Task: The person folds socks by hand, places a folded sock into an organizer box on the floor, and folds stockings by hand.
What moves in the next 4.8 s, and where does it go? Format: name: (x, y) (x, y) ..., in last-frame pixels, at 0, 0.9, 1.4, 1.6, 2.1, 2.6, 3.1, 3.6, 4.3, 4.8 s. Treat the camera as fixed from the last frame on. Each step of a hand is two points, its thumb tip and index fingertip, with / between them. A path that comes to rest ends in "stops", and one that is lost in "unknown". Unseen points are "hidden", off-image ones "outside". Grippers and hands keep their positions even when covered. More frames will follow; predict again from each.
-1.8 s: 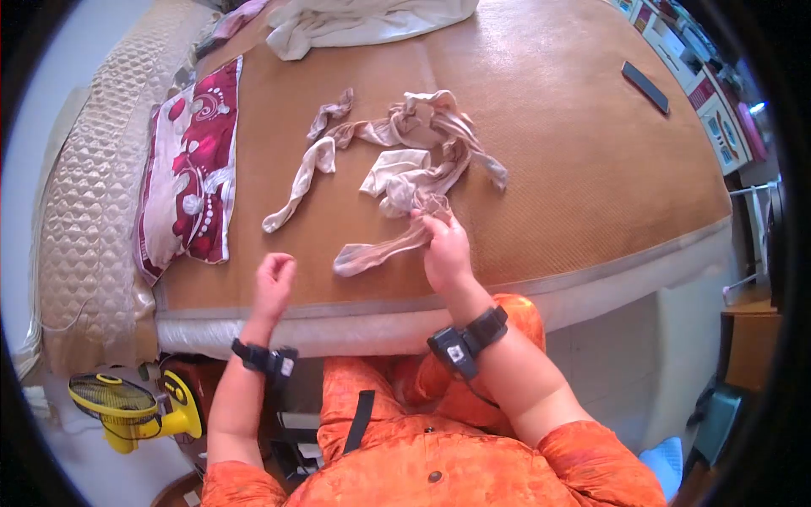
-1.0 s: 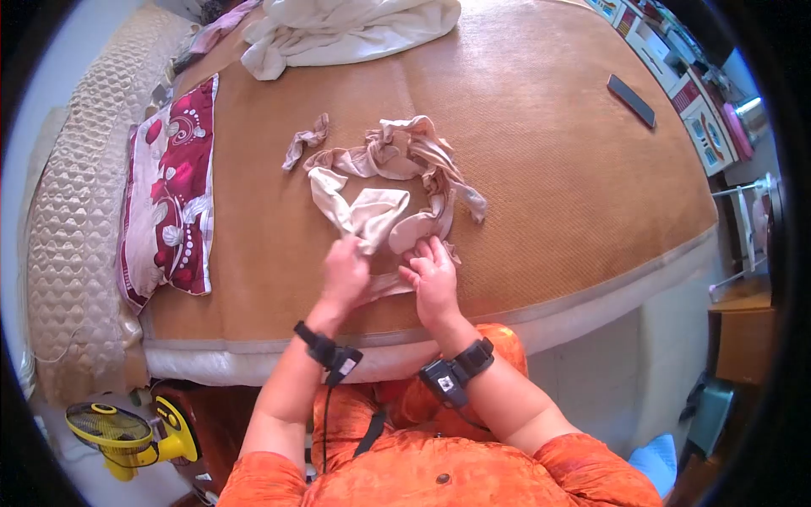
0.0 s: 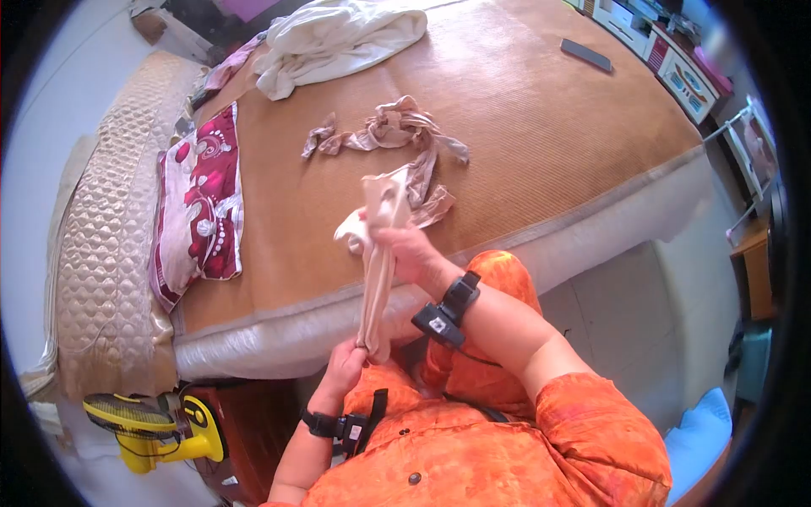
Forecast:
cream sock with brown motif: (378, 273) (309, 276) (278, 299) (318, 322) (322, 292) (282, 302) (306, 286) (311, 311) (347, 308) (340, 292)
cream sock with brown motif: (357, 228) (370, 257) (367, 261) (359, 271) (338, 292) (294, 288) (316, 278) (322, 308) (353, 309) (347, 288)
left hand: (367, 347)/(378, 351) (277, 276)/(284, 265) (240, 300)/(241, 283) (288, 304)/(289, 291) (294, 277)/(297, 270) (247, 285)/(254, 274) (282, 274)/(282, 270) (261, 297)/(264, 291) (322, 279)/(324, 270) (297, 267)/(310, 268)
right hand: (372, 231)/(362, 213) (363, 234)/(358, 239) (367, 232)/(359, 240) (360, 245)/(350, 253) (340, 292)/(327, 291) (351, 295)/(342, 290) (341, 308)/(343, 296) (347, 295)/(346, 286) (339, 275)/(340, 269) (345, 260)/(336, 265)

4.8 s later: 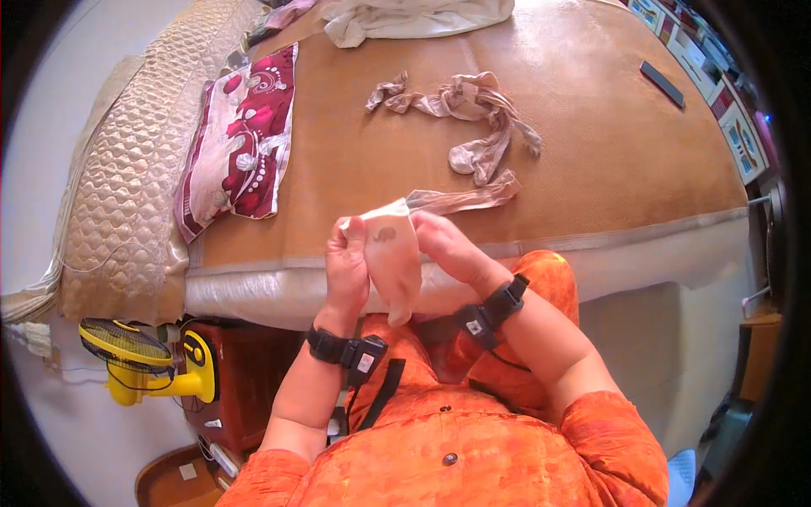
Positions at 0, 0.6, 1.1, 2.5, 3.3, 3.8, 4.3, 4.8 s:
cream sock with brown motif: (393, 257) (398, 274) (412, 245) (414, 224) (415, 238) (409, 247) (400, 249) (397, 246)
cream sock with brown motif: (400, 255) (404, 274) (419, 245) (420, 222) (424, 223) (429, 224) (426, 226) (418, 228)
left hand: (353, 221)/(367, 225) (396, 265)/(401, 251) (399, 273)/(408, 260) (375, 252)/(385, 240) (397, 245)/(392, 245) (402, 255)/(399, 250) (395, 260)/(392, 251) (388, 259)/(388, 245)
right hand: (410, 225)/(397, 227) (407, 225)/(400, 229) (435, 194)/(426, 194) (404, 272)/(398, 249) (410, 239)/(406, 241) (410, 246)/(405, 251) (414, 239)/(405, 239) (421, 230)/(411, 224)

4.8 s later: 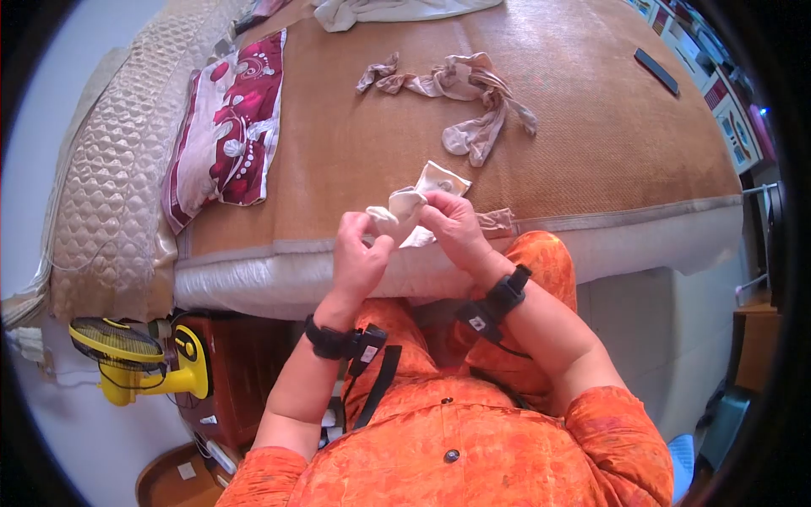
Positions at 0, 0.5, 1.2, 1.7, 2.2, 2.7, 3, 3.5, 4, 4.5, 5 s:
sheer beige stocking: (492, 223) (492, 223) (492, 223) (492, 223) (432, 220) (435, 102) stops
cream sock with brown motif: (392, 226) (402, 222) (416, 236) (412, 233) (316, 233) (386, 260) (402, 265) (415, 255) (413, 251) (414, 241) (406, 244)
cream sock with brown motif: (413, 207) (419, 203) (426, 240) (421, 233) (324, 229) (393, 264) (412, 265) (427, 256) (422, 254) (421, 243) (414, 245)
left hand: (383, 239)/(382, 225) (392, 243)/(394, 235) (414, 233)/(409, 216) (388, 221)/(389, 221) (278, 217)/(281, 204) (372, 230)/(365, 228) (398, 237)/(390, 236) (390, 237)/(392, 244) (396, 214)/(411, 211) (386, 207)/(397, 196) (378, 221)/(389, 205)
right hand: (417, 208)/(406, 203) (410, 226)/(401, 217) (416, 213)/(411, 205) (421, 209)/(413, 213) (448, 214)/(448, 213) (392, 241)/(392, 227) (403, 226)/(404, 226) (435, 187)/(431, 200) (427, 191)/(411, 203) (413, 211)/(412, 209) (423, 208)/(414, 189)

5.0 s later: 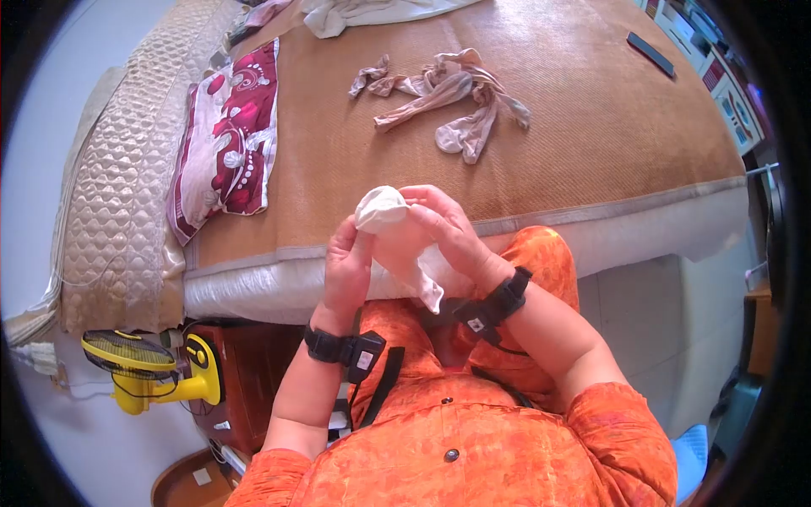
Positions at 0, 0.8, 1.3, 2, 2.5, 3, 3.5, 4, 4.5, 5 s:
cream sock with brown motif: (398, 246) (407, 258) (411, 268) (396, 279) (349, 273) (299, 320) (273, 303) (336, 198) (360, 201) (363, 215)
cream sock with brown motif: (405, 247) (413, 260) (417, 269) (402, 281) (354, 269) (301, 318) (272, 298) (340, 195) (364, 198) (367, 216)
left hand: (369, 225)/(379, 208) (387, 241)/(380, 240) (373, 231)/(384, 225) (355, 220)/(363, 229) (249, 237)/(261, 241) (221, 291)/(230, 288) (216, 319)/(218, 322) (311, 258)/(311, 245) (373, 257)/(380, 250) (382, 257)/(386, 246)
right hand: (411, 210)/(403, 192) (403, 232)/(404, 226) (397, 238)/(396, 238) (392, 250)/(388, 260) (376, 259)/(380, 272) (336, 348)/(331, 334) (312, 265)/(320, 272) (375, 119)/(378, 110) (384, 186)/(392, 194) (359, 199)/(342, 185)

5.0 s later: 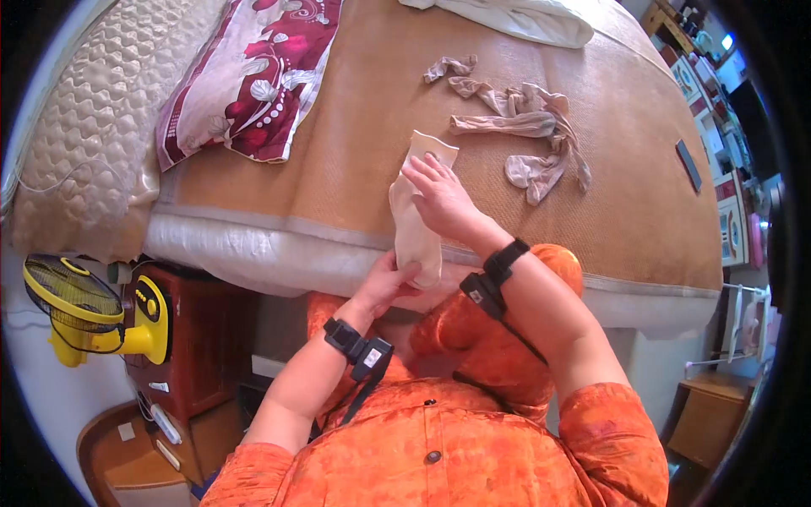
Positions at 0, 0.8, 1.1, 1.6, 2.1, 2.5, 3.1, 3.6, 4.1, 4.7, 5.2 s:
cream sock with brown motif: (413, 215) (412, 234) (417, 246) (407, 224) (415, 217) (414, 218) (413, 217) (417, 210) (420, 202) (409, 205) (409, 209)
cream sock with brown motif: (418, 218) (416, 236) (423, 247) (411, 225) (419, 218) (418, 219) (417, 218) (421, 211) (424, 204) (412, 206) (412, 209)
left hand: (420, 266)/(422, 254) (420, 286)/(421, 277) (428, 309)/(431, 301) (398, 276)/(400, 273) (392, 274)/(396, 262) (399, 258)/(392, 264) (398, 279)/(403, 268) (393, 262)/(394, 249) (395, 252)/(407, 238) (391, 257)/(395, 241) (391, 266)/(397, 253)
right hand: (417, 198)/(404, 174) (403, 227)/(401, 200) (399, 221)/(399, 189) (397, 317)/(396, 290) (409, 272)/(413, 269) (413, 267)/(423, 269) (416, 268)/(423, 255) (414, 250)/(419, 240) (415, 256)/(420, 240) (415, 256)/(410, 244) (416, 267)/(407, 243)

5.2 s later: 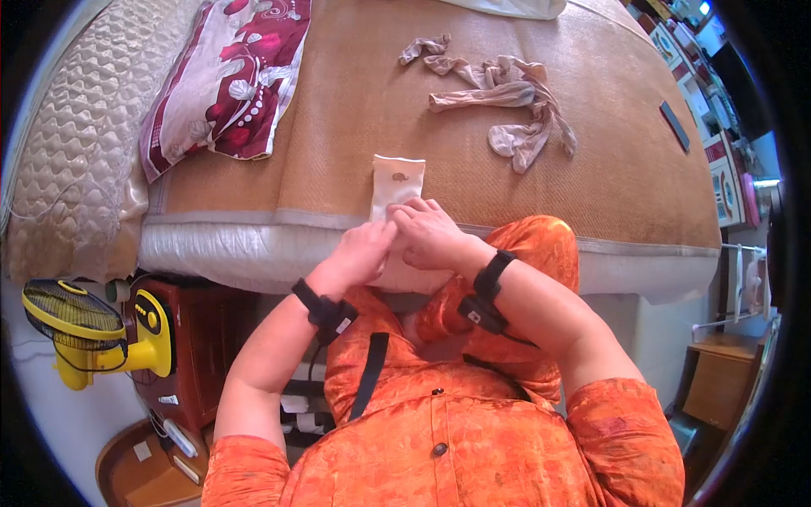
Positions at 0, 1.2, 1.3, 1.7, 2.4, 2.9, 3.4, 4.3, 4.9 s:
cream sock with brown motif: (395, 188) (392, 184) (394, 183) (391, 193) (380, 209) (381, 210) (384, 222) (424, 242) (399, 222)
cream sock with brown motif: (399, 188) (396, 182) (398, 182) (394, 192) (384, 207) (385, 209) (388, 222) (428, 245) (402, 219)
left hand: (383, 246)/(389, 233) (383, 221)/(390, 202) (387, 224)/(395, 205) (396, 219)/(400, 199) (351, 209)/(370, 197) (359, 205)/(369, 189) (362, 212)/(387, 194) (425, 266)/(415, 250) (411, 243)/(391, 197)
right hand: (408, 245)/(397, 222) (403, 220)/(401, 203) (404, 216)/(401, 201) (404, 212)/(407, 199) (407, 214)/(385, 191) (398, 200)/(405, 184) (399, 200)/(404, 201) (420, 201)/(425, 191) (421, 179)/(419, 183)

